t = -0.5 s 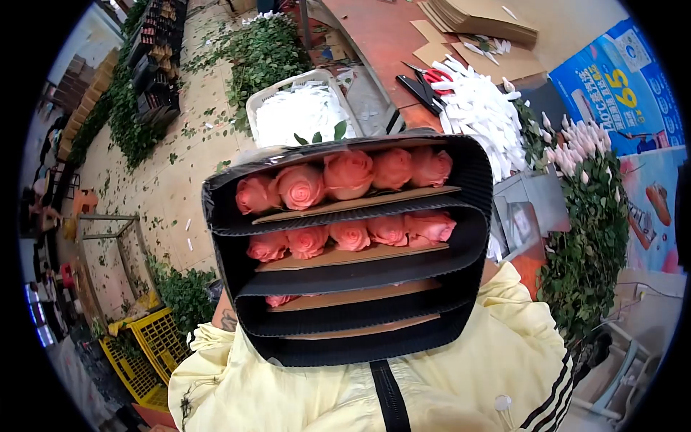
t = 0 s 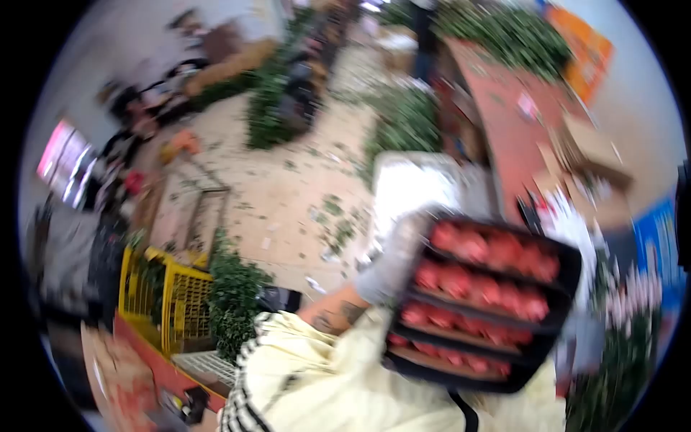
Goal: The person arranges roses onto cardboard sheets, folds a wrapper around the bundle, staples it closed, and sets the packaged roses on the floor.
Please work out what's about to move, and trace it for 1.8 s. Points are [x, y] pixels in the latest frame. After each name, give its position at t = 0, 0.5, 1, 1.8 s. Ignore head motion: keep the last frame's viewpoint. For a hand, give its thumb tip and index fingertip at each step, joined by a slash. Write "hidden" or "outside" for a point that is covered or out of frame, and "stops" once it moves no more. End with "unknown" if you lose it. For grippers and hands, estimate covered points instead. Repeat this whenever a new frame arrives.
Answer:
black-wrapped bundle of pink roses: [480, 300] [368, 316] [245, 270] [252, 218]
left hand: [410, 225]/[472, 219] [249, 326]/[302, 297] [138, 306]/[167, 262] [250, 235]/[239, 242]
right hand: [522, 266]/[521, 251] [449, 281]/[439, 268] [302, 270]/[295, 266] [263, 218]/[264, 219]

